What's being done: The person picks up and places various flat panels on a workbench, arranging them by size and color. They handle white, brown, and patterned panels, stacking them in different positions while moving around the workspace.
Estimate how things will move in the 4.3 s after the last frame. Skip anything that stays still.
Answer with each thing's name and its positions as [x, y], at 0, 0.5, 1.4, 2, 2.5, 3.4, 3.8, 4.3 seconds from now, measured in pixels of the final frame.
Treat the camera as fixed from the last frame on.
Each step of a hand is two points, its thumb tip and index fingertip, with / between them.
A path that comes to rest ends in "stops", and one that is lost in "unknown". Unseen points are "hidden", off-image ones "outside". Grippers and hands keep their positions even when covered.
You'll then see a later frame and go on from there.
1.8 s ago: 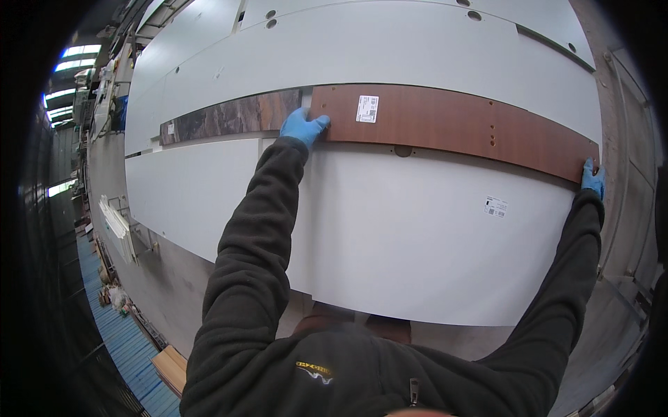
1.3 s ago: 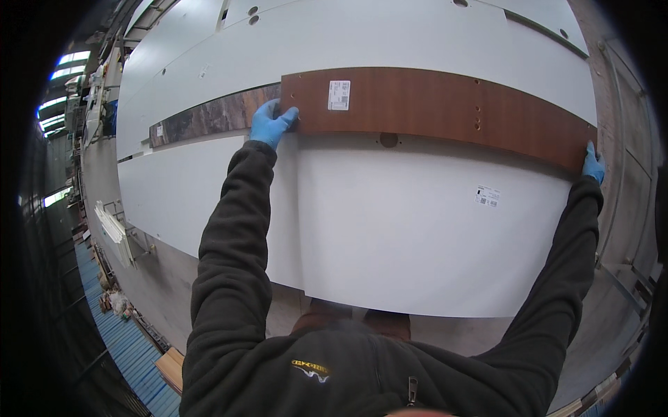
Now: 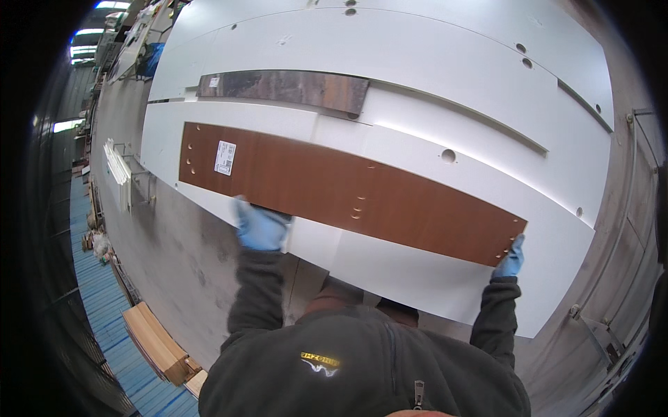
long brown wood-grain panel with drilled holes: [350, 192] [269, 199] [257, 220] [305, 220] [313, 212] [314, 196] [285, 124] [280, 88]
narrow dark marble-patterned panel: [280, 87] [280, 87] [329, 92] [457, 125] [492, 147] [514, 160] stops
left hand: [232, 195]/[259, 176] [191, 197]/[205, 187] [177, 211]/[193, 202] [213, 194]/[229, 188] [214, 188]/[229, 181] [221, 177]/[238, 171] [215, 114]/[226, 110] [235, 91]/[237, 93]
right hand: [521, 239]/[510, 231] [397, 115]/[400, 103] [434, 147]/[434, 119] [529, 180]/[538, 157] [540, 199]/[549, 178] [546, 199]/[560, 184] [461, 144]/[454, 147] [404, 83]/[406, 96]

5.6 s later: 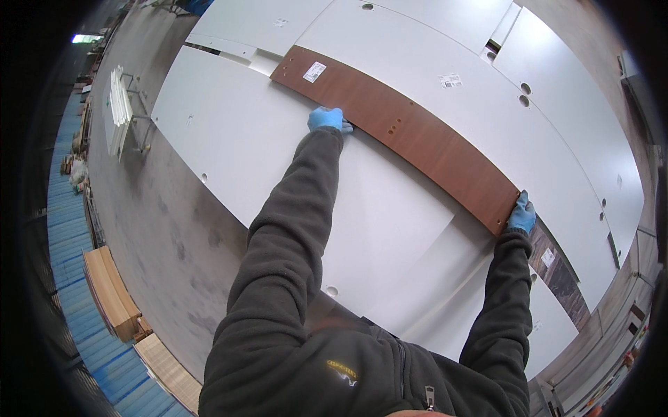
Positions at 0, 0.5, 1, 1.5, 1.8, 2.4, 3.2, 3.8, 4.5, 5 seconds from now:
long brown wood-grain panel with drilled holes: [411, 131] [408, 131] [408, 129] [407, 130] [407, 132] [399, 140] [402, 132] [405, 130] [406, 127] [409, 121]
left hand: [338, 112]/[336, 112] [335, 109]/[331, 109] [335, 109]/[330, 109] [334, 110]/[330, 111] [333, 108]/[333, 110] [346, 115]/[337, 114] [347, 111]/[340, 111] [354, 109]/[336, 111] [351, 106]/[336, 108] [264, 199]/[244, 211]
right hand: [523, 190]/[518, 202] [520, 188]/[518, 204] [520, 191]/[516, 203] [521, 190]/[513, 202] [527, 196]/[514, 203] [518, 209]/[506, 216] [519, 201]/[510, 209] [525, 191]/[513, 202] [525, 189]/[515, 199] [526, 187]/[516, 194]

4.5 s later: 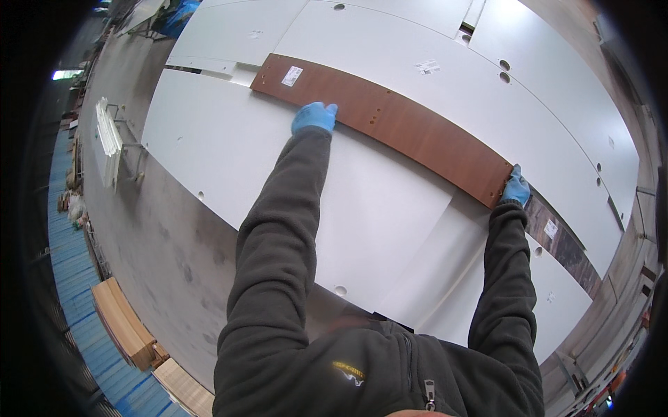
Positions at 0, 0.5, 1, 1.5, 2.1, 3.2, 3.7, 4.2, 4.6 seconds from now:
long brown wood-grain panel with drilled holes: [390, 119] [393, 113] [393, 113] [391, 117] [391, 125] [330, 341] [295, 346] [259, 339] [265, 327]
left hand: [333, 105]/[319, 110] [260, 208]/[242, 223] [265, 236]/[278, 246] [263, 235]/[279, 235] [280, 205]/[268, 204] [319, 350]/[320, 340] [293, 356]/[293, 349] [260, 348]/[262, 336] [259, 345]/[262, 332]
right hand: [517, 164]/[508, 175] [519, 162]/[509, 171] [518, 160]/[510, 173] [515, 160]/[508, 176] [520, 177]/[508, 187] [473, 319]/[470, 316] [410, 334]/[411, 333] [341, 332]/[347, 328] [363, 315]/[375, 303]

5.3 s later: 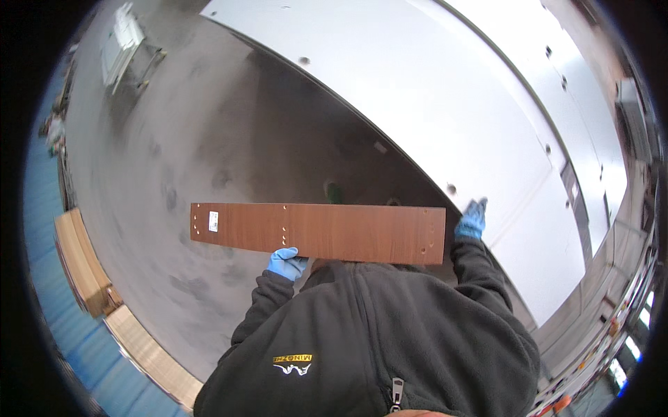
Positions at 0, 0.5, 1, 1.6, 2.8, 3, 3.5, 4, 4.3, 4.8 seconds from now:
long brown wood-grain panel with drilled holes: [305, 231] [211, 167] [165, 101] [137, 60] outside outside outside hidden hidden hidden
left hand: [291, 252]/[297, 237] [203, 190]/[206, 183] [156, 120]/[161, 114] [132, 73]/[134, 71] [140, 2]/[142, 1] outside outside unknown
right hand: [471, 214]/[476, 199] [406, 190]/[418, 192] [267, 35]/[266, 46] [202, 29]/[211, 32] outside outside outside outside unknown

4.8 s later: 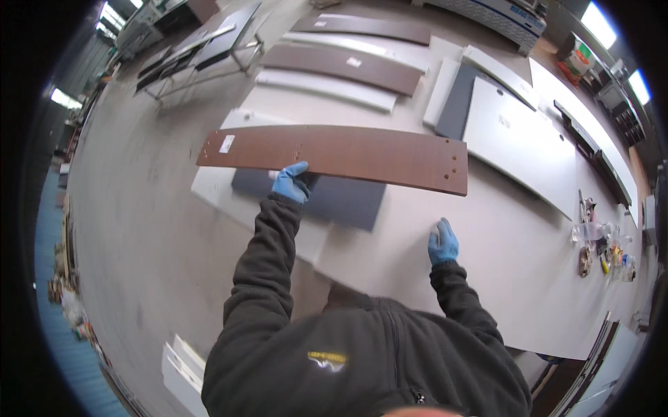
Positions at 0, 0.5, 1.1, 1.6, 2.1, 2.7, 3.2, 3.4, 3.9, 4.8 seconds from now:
long brown wood-grain panel with drilled holes: [322, 150] [337, 69] [349, 66] [353, 69] [345, 62] stops
left hand: [303, 164]/[306, 157] [320, 76]/[322, 74] [330, 70]/[331, 68] [325, 71]/[329, 75] [307, 106]/[313, 107] [265, 236]/[270, 235] [258, 204]/[264, 205] [262, 199]/[270, 204] [271, 200]/[276, 206] [338, 221]/[341, 228]
right hand: [435, 233]/[440, 222] [419, 215]/[435, 210] [419, 214]/[435, 210] [418, 214]/[433, 209] [420, 216]/[433, 209] [401, 232]/[412, 223] [387, 209]/[388, 207] [384, 205]/[388, 212] [386, 206]/[387, 214] [402, 250]/[399, 249]

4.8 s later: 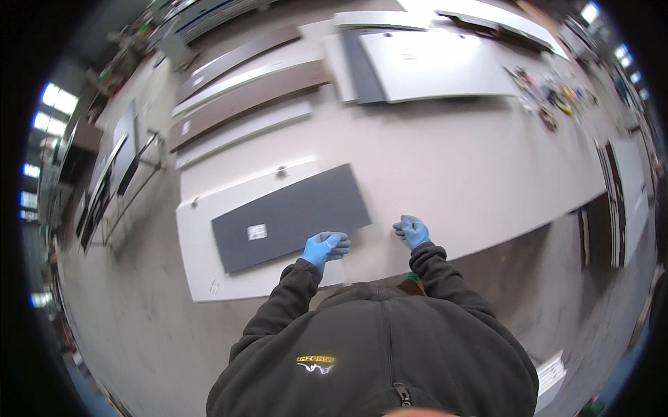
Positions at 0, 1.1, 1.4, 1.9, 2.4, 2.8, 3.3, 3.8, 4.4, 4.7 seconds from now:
left hand: [338, 234]/[344, 238] [528, 219]/[525, 221] [556, 227]/[552, 230] [586, 222]/[583, 224] [606, 209]/[604, 210] [609, 192]/[607, 194] [606, 153]/[604, 156] [591, 113]/[589, 115] [570, 77]/[568, 79] [562, 60]/[558, 61]
right hand: [402, 218]/[398, 219] [519, 282]/[514, 285] [528, 300]/[526, 303] [566, 281]/[563, 283] [587, 266]/[585, 266] [604, 239]/[603, 241] [605, 190]/[604, 193] [588, 129]/[588, 131] [561, 58]/[557, 50] [549, 52]/[541, 43]

